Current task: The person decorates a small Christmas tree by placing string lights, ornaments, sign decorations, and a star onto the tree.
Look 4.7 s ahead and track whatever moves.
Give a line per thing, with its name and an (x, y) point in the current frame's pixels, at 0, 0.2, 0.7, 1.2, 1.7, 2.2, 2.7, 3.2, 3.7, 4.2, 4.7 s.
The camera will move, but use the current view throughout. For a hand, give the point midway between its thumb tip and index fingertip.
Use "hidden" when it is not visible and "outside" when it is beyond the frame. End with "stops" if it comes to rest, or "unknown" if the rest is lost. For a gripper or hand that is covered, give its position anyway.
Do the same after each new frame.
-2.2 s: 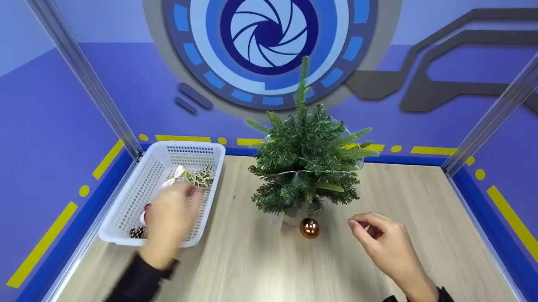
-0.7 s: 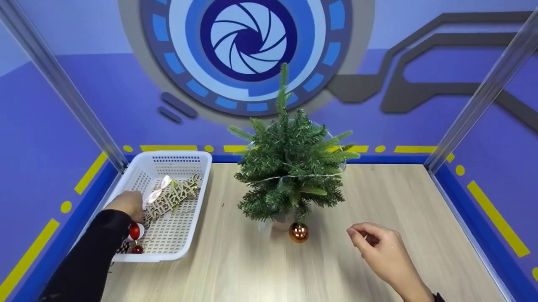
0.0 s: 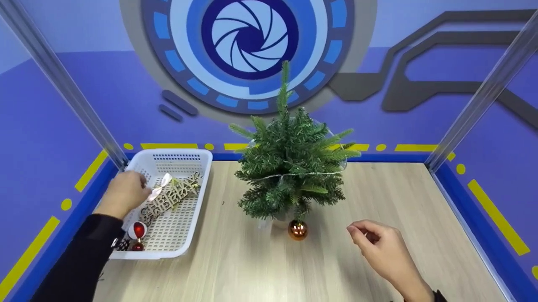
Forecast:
ribbed red ball ornament: hidden (150, 176) (210, 205) (280, 245) (284, 251) (292, 261) (298, 269) (298, 259) (291, 251) (282, 230) (273, 212)
left hand: (153, 192) (163, 180) (220, 209) (286, 249) (292, 257) (299, 265) (305, 257) (301, 252) (289, 253) (275, 226) (268, 205)
right hand: (350, 231) (349, 232) (334, 249) (311, 249) (311, 250) (312, 255) (305, 256) (302, 252) (301, 256) (290, 226) (283, 206)

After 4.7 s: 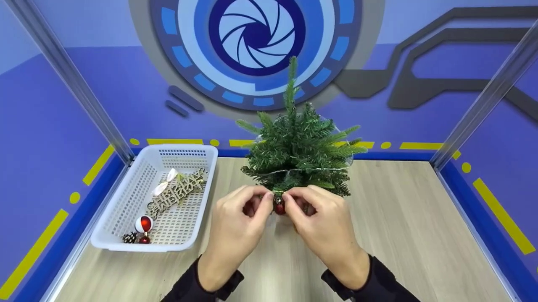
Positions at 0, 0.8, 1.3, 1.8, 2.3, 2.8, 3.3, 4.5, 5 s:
red and white ball ornament: (144, 224) (144, 224) (144, 224) (144, 224) (144, 224) (144, 224) hidden hidden (174, 215)
left hand: (275, 199) (274, 192) (277, 198) (270, 202) (223, 189) (171, 196) (157, 235) (152, 237) (170, 216)
right hand: (289, 200) (289, 197) (289, 204) (301, 209) (338, 221) (352, 221) (350, 224) (355, 226) (355, 225)

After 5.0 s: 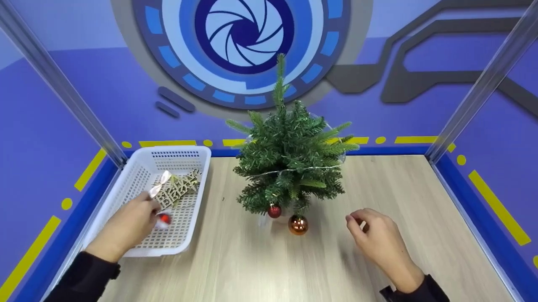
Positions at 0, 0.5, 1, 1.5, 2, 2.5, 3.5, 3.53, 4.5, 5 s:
shiny red ball ornament: hidden hidden (186, 200) (256, 220) (294, 237) (294, 239) (310, 249) (308, 248) (309, 250) (303, 245)
left hand: (163, 219) (168, 214) (196, 205) (265, 232) (302, 249) (302, 252) (307, 250) (307, 249) (314, 243) (314, 243)
right hand: (350, 222) (349, 221) (346, 221) (331, 233) (308, 240) (316, 239) (316, 234) (316, 235) stops

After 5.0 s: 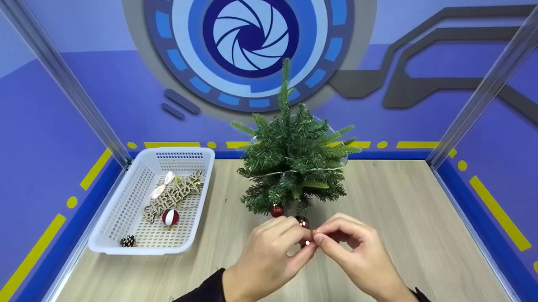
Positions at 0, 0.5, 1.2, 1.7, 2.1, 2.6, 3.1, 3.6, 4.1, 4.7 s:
shiny red ball ornament: (306, 244) (312, 248) (322, 231) (324, 226) (326, 208) (322, 198) (319, 199) (313, 203) stops
left hand: (316, 243) (316, 241) (315, 232) (318, 219) (321, 199) (316, 189) (313, 193) (310, 194) (248, 207) (250, 218)
right hand: (320, 238) (322, 238) (321, 236) (333, 220) (340, 197) (334, 185) (329, 187) (339, 194) (372, 204) (331, 214)

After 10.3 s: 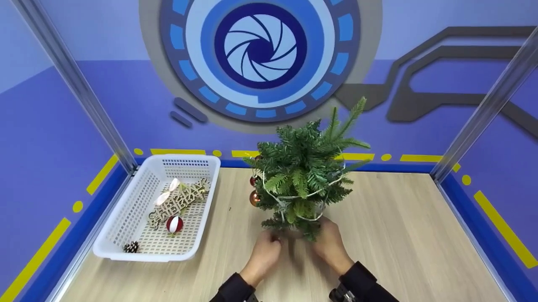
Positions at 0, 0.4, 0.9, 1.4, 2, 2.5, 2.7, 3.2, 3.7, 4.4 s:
pine cone ornament: (131, 247) (131, 247) (131, 247) (131, 247) (131, 247) hidden hidden hidden hidden (177, 199)
left hand: (286, 238) (287, 237) (289, 236) (282, 242) (233, 237) (169, 209) (161, 222) (145, 244) unknown
right hand: (309, 226) (314, 226) (314, 231) (319, 229) (346, 238) (352, 240) (353, 240) (354, 243) (355, 245) (360, 233)

